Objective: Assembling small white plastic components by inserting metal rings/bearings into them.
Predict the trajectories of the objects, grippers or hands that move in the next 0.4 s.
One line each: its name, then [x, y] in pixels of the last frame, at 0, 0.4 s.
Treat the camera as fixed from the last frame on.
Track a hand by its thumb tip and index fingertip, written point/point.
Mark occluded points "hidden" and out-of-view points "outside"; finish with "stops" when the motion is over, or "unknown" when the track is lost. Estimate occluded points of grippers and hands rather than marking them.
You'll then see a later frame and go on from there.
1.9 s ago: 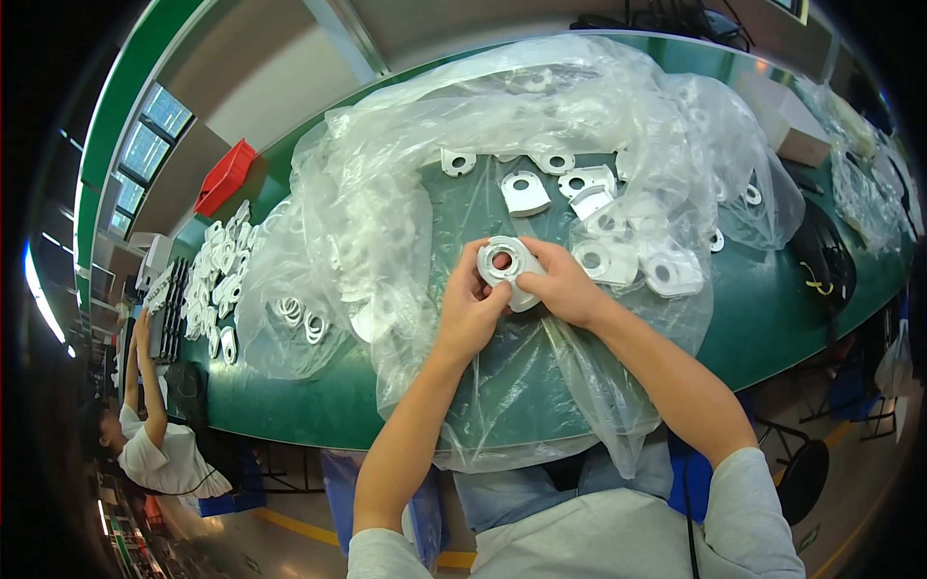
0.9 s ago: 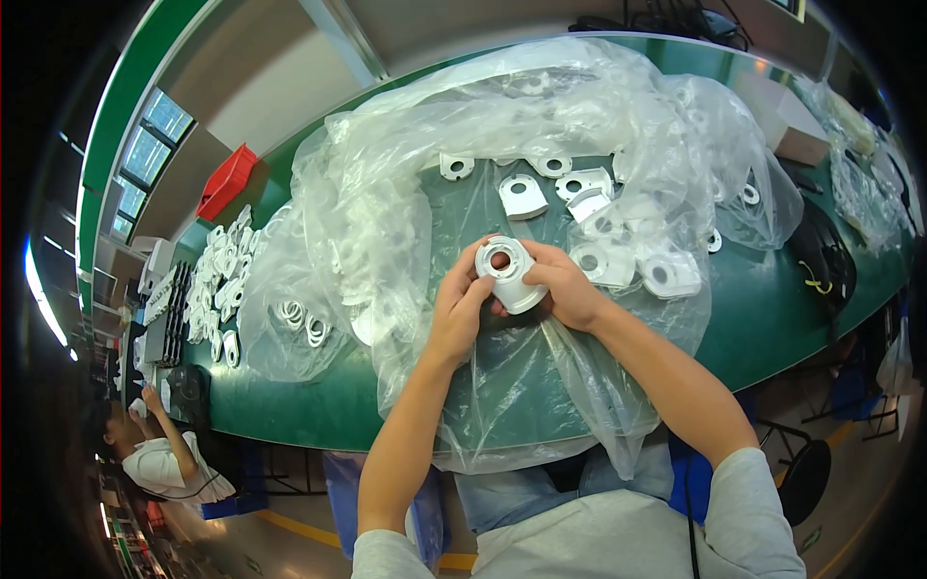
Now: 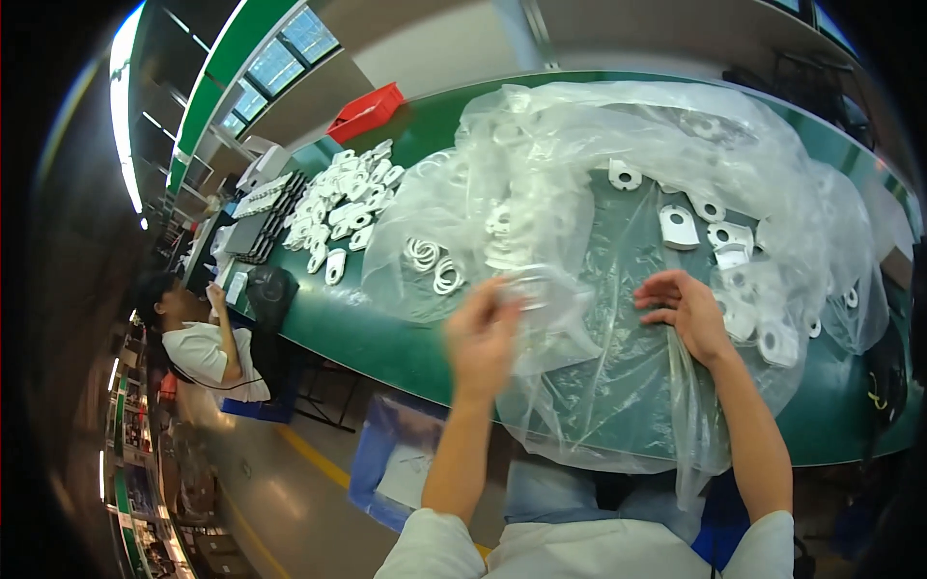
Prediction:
white plastic plate with fitted rings: [533, 294] [330, 307]
left hand: [504, 294]/[506, 284] [325, 292]/[311, 289]

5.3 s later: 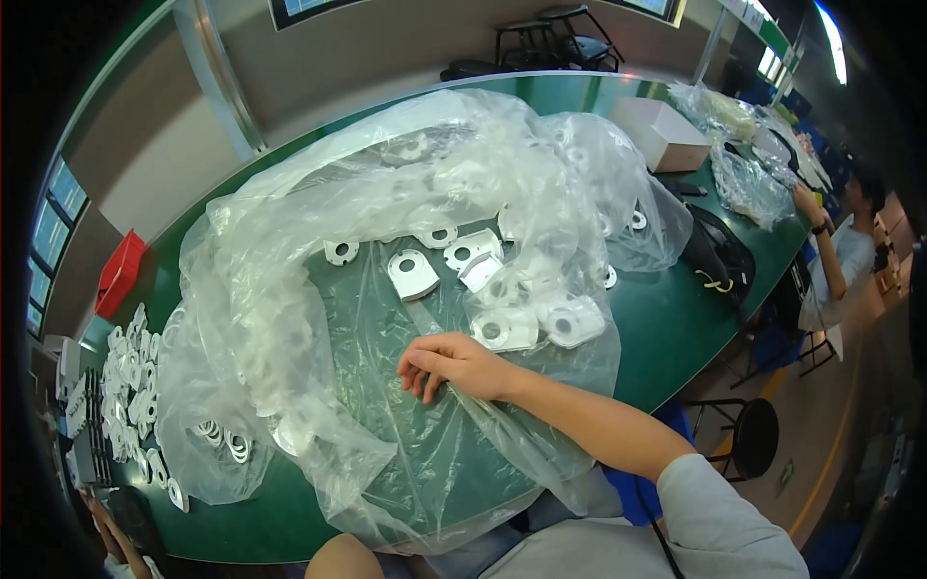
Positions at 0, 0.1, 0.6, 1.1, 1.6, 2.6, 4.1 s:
white plastic plate with round hole: [411, 274] [411, 274] [411, 274] [411, 274] [411, 274] [421, 274] [424, 317]
small white bearing ring: [637, 220] [637, 220] [637, 220] [637, 220] [637, 220] [634, 220] [456, 265]
right hand: [412, 354]/[405, 375] [411, 356]/[404, 376] [408, 355]/[402, 375] [417, 354]/[408, 373] [403, 364]/[401, 381] [632, 225]/[639, 223] [491, 249]/[488, 258]

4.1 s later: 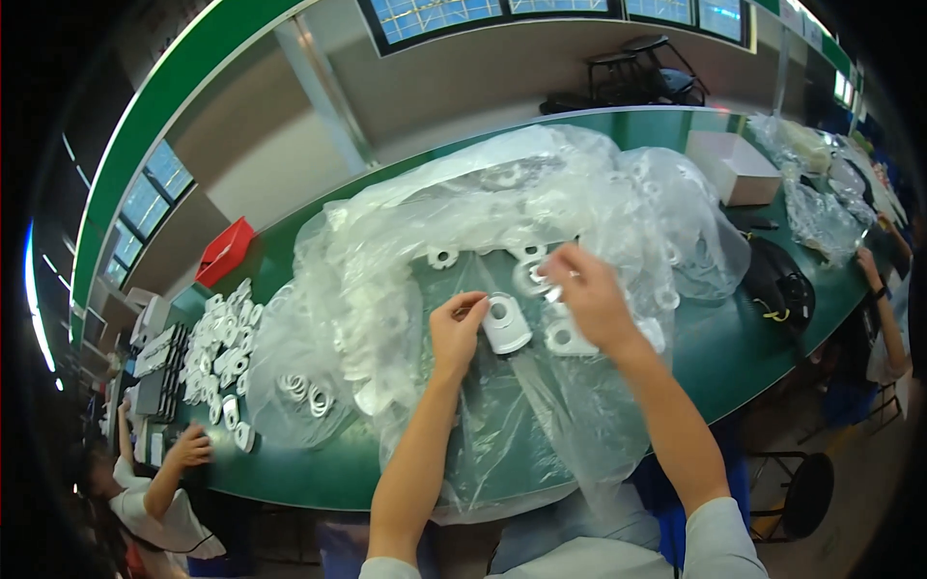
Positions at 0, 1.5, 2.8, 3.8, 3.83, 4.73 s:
white plastic plate with round hole: [504, 321] [504, 334] [495, 344] [496, 349] [497, 348] [499, 356]
small white bearing ring: [533, 276] [498, 321] [489, 334] stops
thin silver ring: hidden [291, 399] [458, 313] [487, 332] [487, 331] [489, 340]
left hand: [482, 304]/[482, 298] [299, 405]/[296, 406] [441, 321]/[438, 306] [476, 360]/[490, 345] [476, 360]/[491, 346] [483, 362]/[496, 353]
right hand: [561, 264]/[559, 272] [507, 304]/[492, 319] [505, 308]/[477, 335] [502, 312]/[478, 331] [501, 312]/[479, 332] [496, 319]/[487, 338]

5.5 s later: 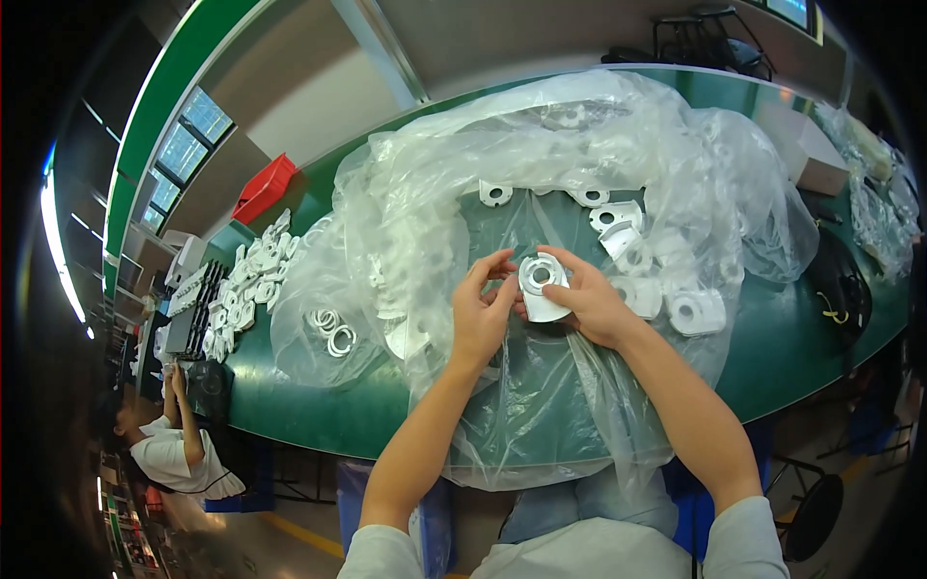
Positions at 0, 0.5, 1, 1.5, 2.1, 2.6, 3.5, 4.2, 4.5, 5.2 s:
small white bearing ring: [540, 275] [536, 280] [533, 282] [532, 284] [534, 281] [535, 276] [532, 281] [533, 283] [531, 285] [521, 281]
left hand: [512, 278]/[514, 255] [513, 276]/[521, 265] [512, 278]/[515, 265] [513, 277]/[515, 267] [514, 278]/[518, 263] [515, 277]/[518, 265] [512, 277]/[514, 273] [512, 279]/[515, 276] [511, 279]/[514, 276] [506, 274]/[509, 268]
right hand: [544, 284]/[534, 253] [541, 296]/[529, 252] [538, 292]/[525, 255] [536, 299]/[521, 260] [538, 304]/[524, 252] [537, 296]/[522, 270] [536, 296]/[522, 279] stops

